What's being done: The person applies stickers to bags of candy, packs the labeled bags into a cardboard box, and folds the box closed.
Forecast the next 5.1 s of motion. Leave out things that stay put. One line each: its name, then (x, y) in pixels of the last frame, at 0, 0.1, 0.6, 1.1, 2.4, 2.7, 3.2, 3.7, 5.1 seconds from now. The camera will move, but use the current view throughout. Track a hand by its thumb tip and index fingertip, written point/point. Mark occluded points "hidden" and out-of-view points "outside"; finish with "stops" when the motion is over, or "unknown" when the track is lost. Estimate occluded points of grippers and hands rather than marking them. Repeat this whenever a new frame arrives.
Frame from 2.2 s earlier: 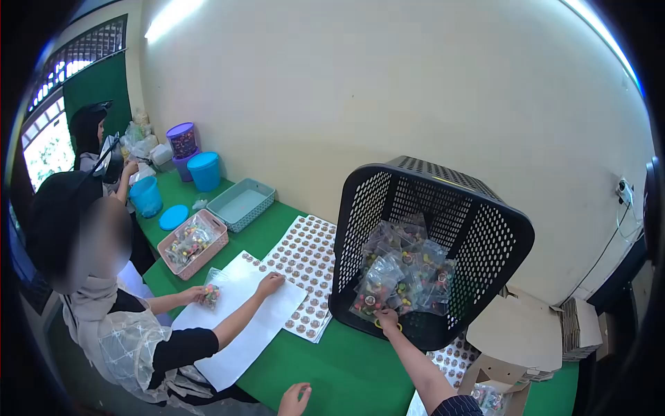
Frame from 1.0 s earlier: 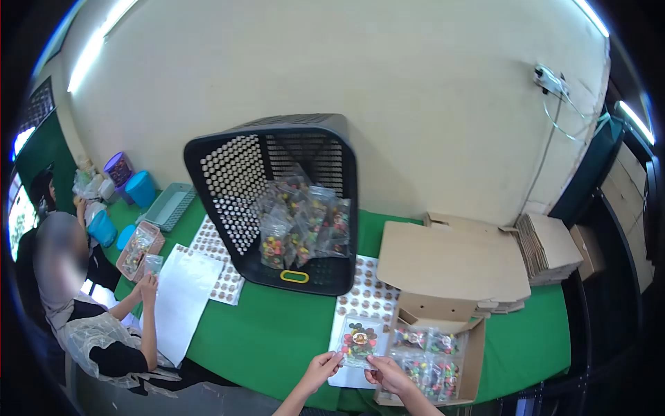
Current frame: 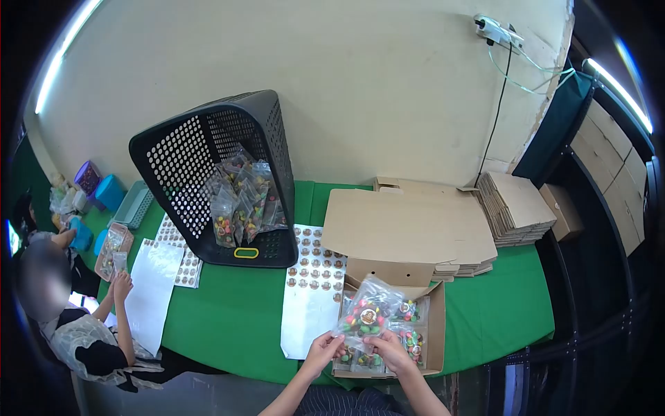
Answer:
clear bag of colorful candy: (368, 311) (361, 311) (344, 306) (324, 329) (338, 300) (337, 301) (325, 299) (333, 299) (328, 293)
left hand: (342, 337)/(344, 343) (338, 335)/(340, 340) (323, 340)/(325, 335) (318, 334)/(320, 334) (332, 309)/(335, 305) (339, 312)/(342, 307) (324, 303)/(328, 302) (327, 306)/(331, 308) (330, 308)/(324, 306)
right hand: (367, 338)/(364, 332) (364, 336)/(360, 333) (340, 341)/(337, 336) (330, 336)/(328, 331) (343, 297)/(343, 299) (341, 302)/(345, 302) (329, 313)/(335, 308) (337, 311)/(338, 305) (334, 293)/(334, 287)

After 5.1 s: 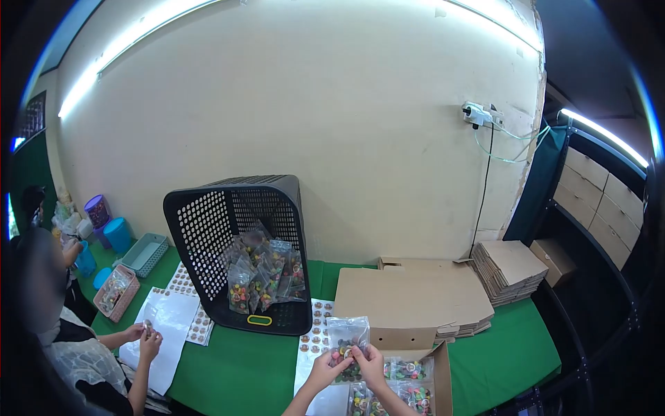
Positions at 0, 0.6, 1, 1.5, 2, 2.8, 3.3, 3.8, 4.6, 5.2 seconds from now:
clear bag of colorful candy: (348, 349) (349, 375) (359, 366) (368, 360) (349, 356) (347, 378) (341, 369) (339, 367) (351, 349) (344, 362)
left hand: (350, 361)/(343, 360) (342, 357)/(345, 360) (352, 358)/(351, 355) (353, 359)/(357, 352) (360, 362)/(343, 340) (347, 359)/(345, 360) (328, 352)/(325, 354) (320, 350)/(323, 350) (331, 375)/(330, 361) (317, 361)/(321, 372)
right hand: (354, 349)/(353, 345) (349, 355)/(348, 357) (360, 347)/(359, 347) (373, 336)/(368, 340) (348, 353)/(348, 347) (352, 359)/(352, 358) (359, 352)/(360, 351) (360, 353)/(360, 355) (377, 334)/(375, 333) (368, 365)/(364, 366)

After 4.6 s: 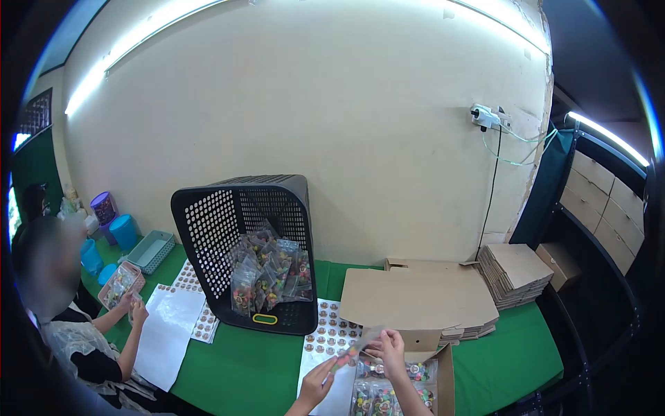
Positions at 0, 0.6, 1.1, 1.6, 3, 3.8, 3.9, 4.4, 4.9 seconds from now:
clear bag of colorful candy: (356, 348) (349, 362) (344, 355) (353, 356) (392, 403) (391, 398) (391, 394) (376, 391) hidden
left hand: (335, 374)/(335, 360) (322, 360)/(325, 372) (330, 365)/(334, 374) (338, 371)/(340, 375) outside/(393, 399) outside/(389, 399) (390, 414)/(390, 400) (362, 399)/(363, 385) (215, 371)/(214, 364)
right hand: (382, 334)/(381, 334) (372, 365)/(368, 366) (350, 372)/(341, 376) (361, 364)/(356, 365) (404, 402)/(421, 394) (391, 409)/(398, 401) (394, 407)/(398, 401) (378, 393)/(381, 385) (273, 358)/(274, 355)

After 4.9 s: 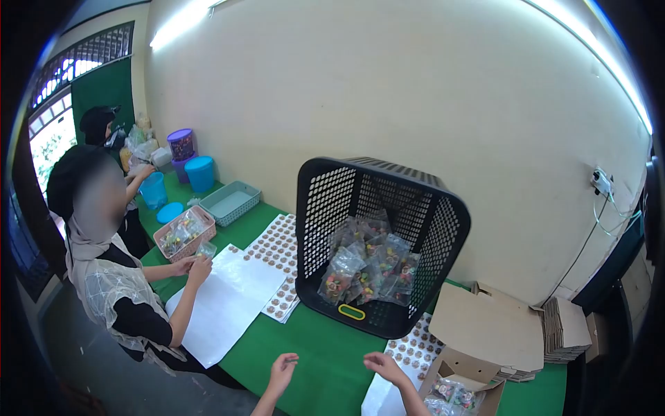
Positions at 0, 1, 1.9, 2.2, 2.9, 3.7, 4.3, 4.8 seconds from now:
clear bag of colorful candy: (340, 276) (328, 298) (359, 382) (385, 383) (455, 393) (461, 378) stops
left hand: (295, 364)/(296, 356) (254, 348)/(256, 345) (344, 384)/(348, 393) (377, 398)/(373, 407) (450, 413)/outside (445, 399)/(443, 399) (467, 391)/(462, 391) (464, 391)/(459, 389)
right hand: (366, 363)/(365, 358) (325, 311)/(324, 310) (364, 391)/(360, 402) (398, 398)/(388, 411) (460, 412)/(454, 414) (458, 403)/(451, 401) (470, 385)/(462, 386) (472, 386)/(465, 386)

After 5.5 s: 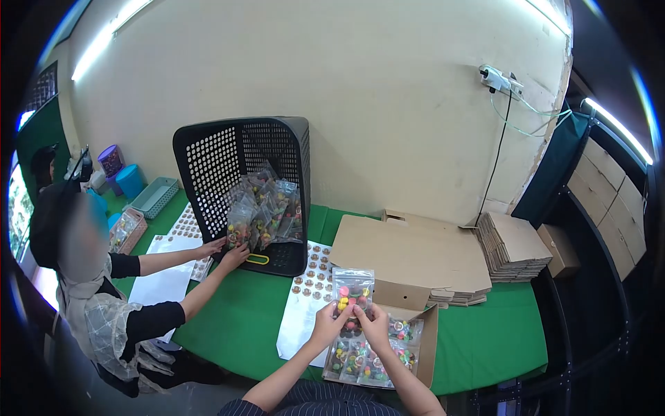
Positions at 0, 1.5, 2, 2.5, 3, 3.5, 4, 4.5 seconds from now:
clear bag of colorful candy: (353, 300) (354, 300) (361, 302) (361, 305) (363, 304) (356, 323) (355, 326) (363, 317)
right hand: (358, 309)/(359, 309) (360, 310)/(358, 308) (363, 318)/(362, 310) (365, 315)/(365, 309) (364, 313)/(364, 308) (362, 301)/(362, 299) (363, 304)/(361, 303) (368, 299)/(369, 298)

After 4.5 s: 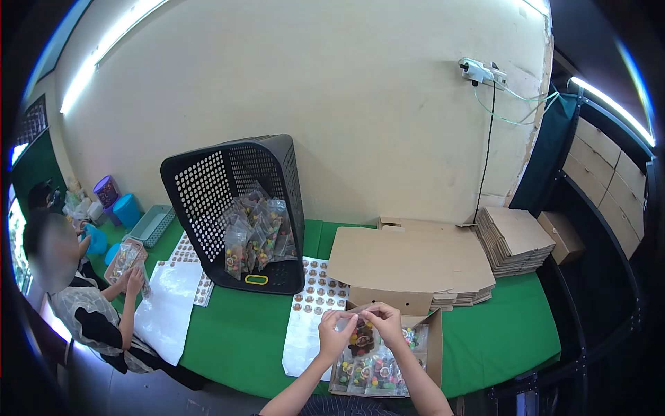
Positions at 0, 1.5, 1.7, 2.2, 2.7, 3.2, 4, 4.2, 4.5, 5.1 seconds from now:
clear bag of colorful candy: (361, 332) (393, 322) (377, 331) (389, 357) (407, 363) (403, 370) (387, 367) (354, 352) hidden hidden
left hand: (354, 319)/(351, 318) (315, 321)/(315, 321) (367, 347)/(365, 341) (382, 359)/(383, 366) (384, 379)/(385, 366) (377, 383)/(382, 370) (373, 375)/(370, 356) (328, 352)/(323, 335) (236, 336)/(232, 325) (177, 314)/(177, 308)
right hand: (364, 314)/(365, 312) (404, 301)/(402, 304) (393, 312)/(388, 312) (396, 356)/(392, 356) (411, 369)/(409, 365) (396, 381)/(407, 363) (384, 365)/(392, 355) (352, 350)/(356, 341) (290, 328)/(289, 326) (234, 258)/(244, 253)

